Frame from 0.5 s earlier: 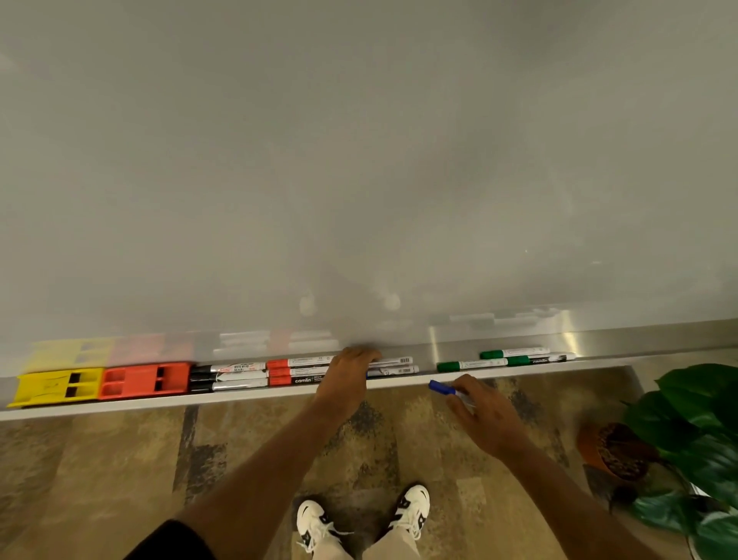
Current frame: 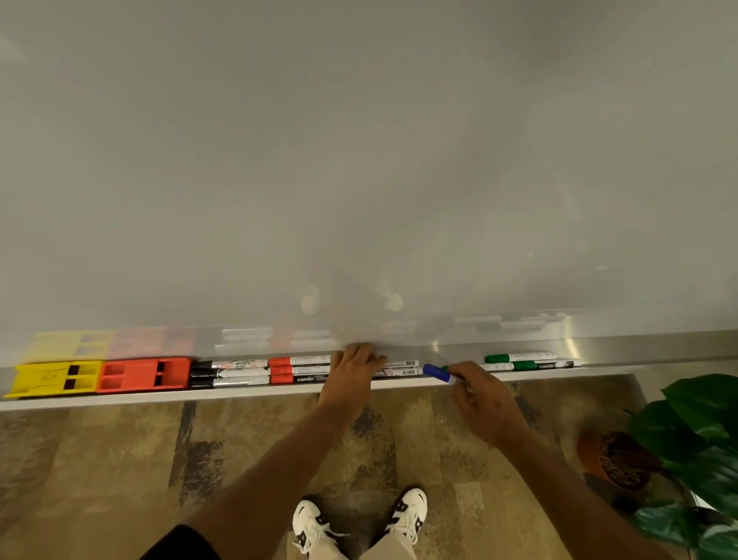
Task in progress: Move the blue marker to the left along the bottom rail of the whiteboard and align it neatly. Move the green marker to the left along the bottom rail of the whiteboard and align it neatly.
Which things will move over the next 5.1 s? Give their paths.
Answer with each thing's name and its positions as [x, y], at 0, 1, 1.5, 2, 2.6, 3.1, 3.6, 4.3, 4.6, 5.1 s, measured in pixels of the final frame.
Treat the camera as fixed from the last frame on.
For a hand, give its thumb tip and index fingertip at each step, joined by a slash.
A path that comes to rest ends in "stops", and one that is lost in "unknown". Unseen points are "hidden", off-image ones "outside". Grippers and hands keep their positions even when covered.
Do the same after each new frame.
blue-capped marker: [453, 379] [374, 357] stops
green-capped marker: [487, 367] [487, 367] [487, 367] [487, 367] [479, 369] [466, 363] [472, 364] [449, 351] [431, 354] [397, 370]
green-capped marker: [519, 357] [519, 357] [519, 357] [519, 357] [520, 357] [519, 358] [524, 355] [547, 361] [521, 360] [457, 366]
green-capped marker with black label: [548, 365] [548, 365] [548, 365] [548, 365] [548, 365] [546, 365] [546, 365] [538, 368] [511, 366] [449, 372]
left hand: [365, 387]/[384, 361] [298, 417]/[310, 402] [334, 399]/[348, 387] [471, 357]/[474, 351] [473, 366]/[481, 359] [461, 366]/[465, 356] [467, 371]/[472, 357] [450, 360]/[449, 349] [430, 365]/[432, 352] [393, 381]/[394, 367]
right hand: [454, 385]/[446, 375] [388, 380]/[374, 364] [431, 373]/[424, 361] [566, 354]/[556, 344] [536, 367]/[524, 353] [533, 373]/[520, 354] [539, 368]/[523, 345] [550, 364]/[541, 361] [522, 366]/[520, 363] [461, 375]/[454, 369]

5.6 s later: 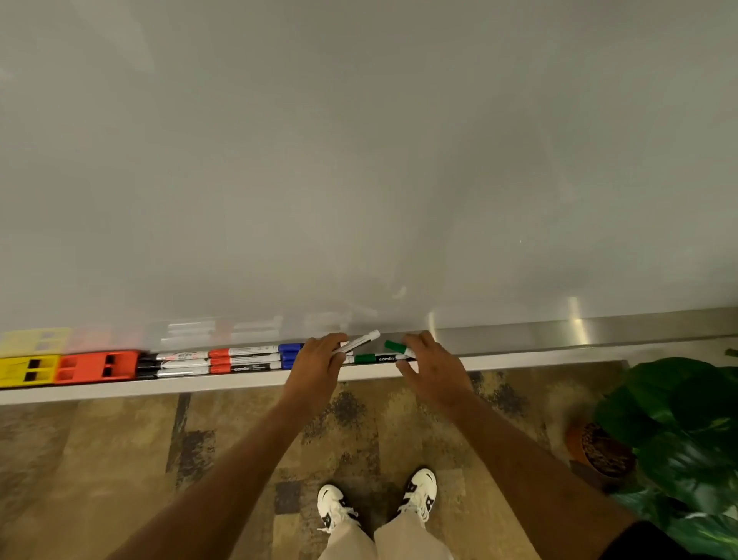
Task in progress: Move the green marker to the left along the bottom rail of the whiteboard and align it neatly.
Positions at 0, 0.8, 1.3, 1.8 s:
green-capped marker: [353, 344] [392, 348] [390, 349] [383, 348]
green-capped marker: [412, 353] [471, 363] [416, 345] [385, 340]
left hand: [340, 352]/[348, 339] [381, 352]/[391, 345] [364, 355]/[371, 347] [327, 374]/[336, 361]
right hand: [400, 361]/[404, 343] [464, 368]/[462, 355] [421, 348]/[414, 339] [397, 361]/[386, 346]

